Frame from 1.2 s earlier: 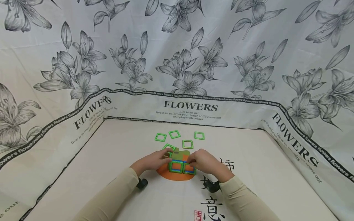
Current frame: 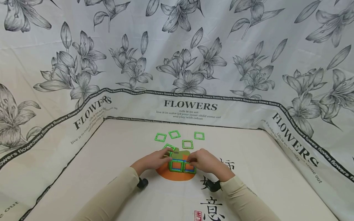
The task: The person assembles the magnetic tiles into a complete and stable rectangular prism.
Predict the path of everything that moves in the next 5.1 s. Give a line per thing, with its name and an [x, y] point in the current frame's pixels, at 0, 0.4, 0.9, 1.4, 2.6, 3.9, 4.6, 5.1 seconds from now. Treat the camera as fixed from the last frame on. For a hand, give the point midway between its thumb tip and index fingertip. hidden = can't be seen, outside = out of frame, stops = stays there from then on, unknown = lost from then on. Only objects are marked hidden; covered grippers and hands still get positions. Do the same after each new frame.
blue and green magnetic tile structure: [183, 166] [183, 166] [183, 166] [183, 166] [184, 162] [183, 160] stops
left hand: [179, 155] [179, 155] [179, 155] [179, 153] [184, 148] [188, 145] stops
right hand: [194, 163] [192, 161] [195, 157] [197, 161] [198, 165] [191, 164] [190, 160] [198, 151]

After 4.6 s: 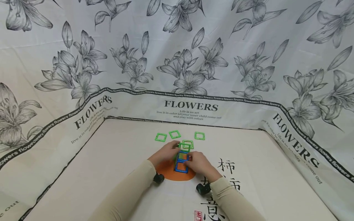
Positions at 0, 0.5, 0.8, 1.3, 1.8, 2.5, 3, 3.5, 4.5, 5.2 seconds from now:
green square magnetic tile: [188, 144] [188, 144] [188, 144] [187, 145] [188, 145] [193, 147] [195, 145] [193, 148] [191, 152] [190, 153]
right hand: [191, 160] [198, 152] [199, 148] [196, 146] [194, 147] [198, 152] [200, 150] [199, 148] [196, 147] [196, 147]

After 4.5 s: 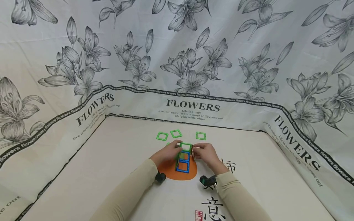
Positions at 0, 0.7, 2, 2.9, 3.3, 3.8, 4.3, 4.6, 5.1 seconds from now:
right hand: [198, 147] [198, 147] [195, 147] [195, 147] [197, 146] [202, 145] [205, 144] stops

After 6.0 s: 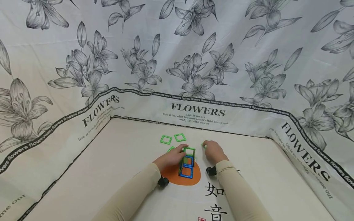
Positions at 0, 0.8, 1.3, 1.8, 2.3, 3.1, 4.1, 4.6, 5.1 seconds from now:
green square magnetic tile: [205, 145] [207, 150] [206, 152] [203, 155] [202, 158] [203, 164] [198, 169] [196, 170] [194, 169]
right hand: [211, 147] [213, 153] [212, 155] [208, 157] [207, 159] [207, 161] [202, 165] [200, 164] [199, 164]

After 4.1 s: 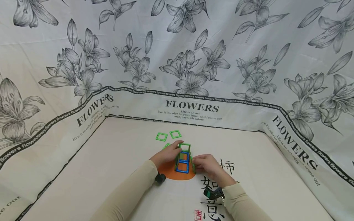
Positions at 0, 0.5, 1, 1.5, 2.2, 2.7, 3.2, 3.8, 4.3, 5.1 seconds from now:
right hand: [197, 160] [195, 159] [194, 159] [194, 159] [196, 158] [194, 153] [193, 154] [194, 155] [193, 155] [198, 145]

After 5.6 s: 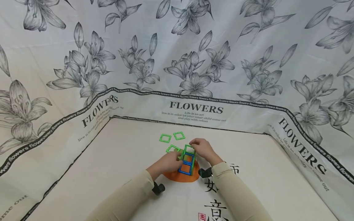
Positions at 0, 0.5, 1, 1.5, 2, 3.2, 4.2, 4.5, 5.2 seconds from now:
blue and green magnetic tile structure: [188, 160] [189, 160] [193, 159] [196, 157] [198, 157] stops
green square magnetic tile: [195, 155] [196, 157] [200, 158] [203, 160] stops
left hand: [187, 157] [188, 157] [192, 153] [195, 148] [198, 147] [198, 146] [186, 144] [184, 147] [183, 150]
right hand: [196, 144] [198, 145] [205, 146] [212, 148] [211, 150] [213, 148] [216, 149] stops

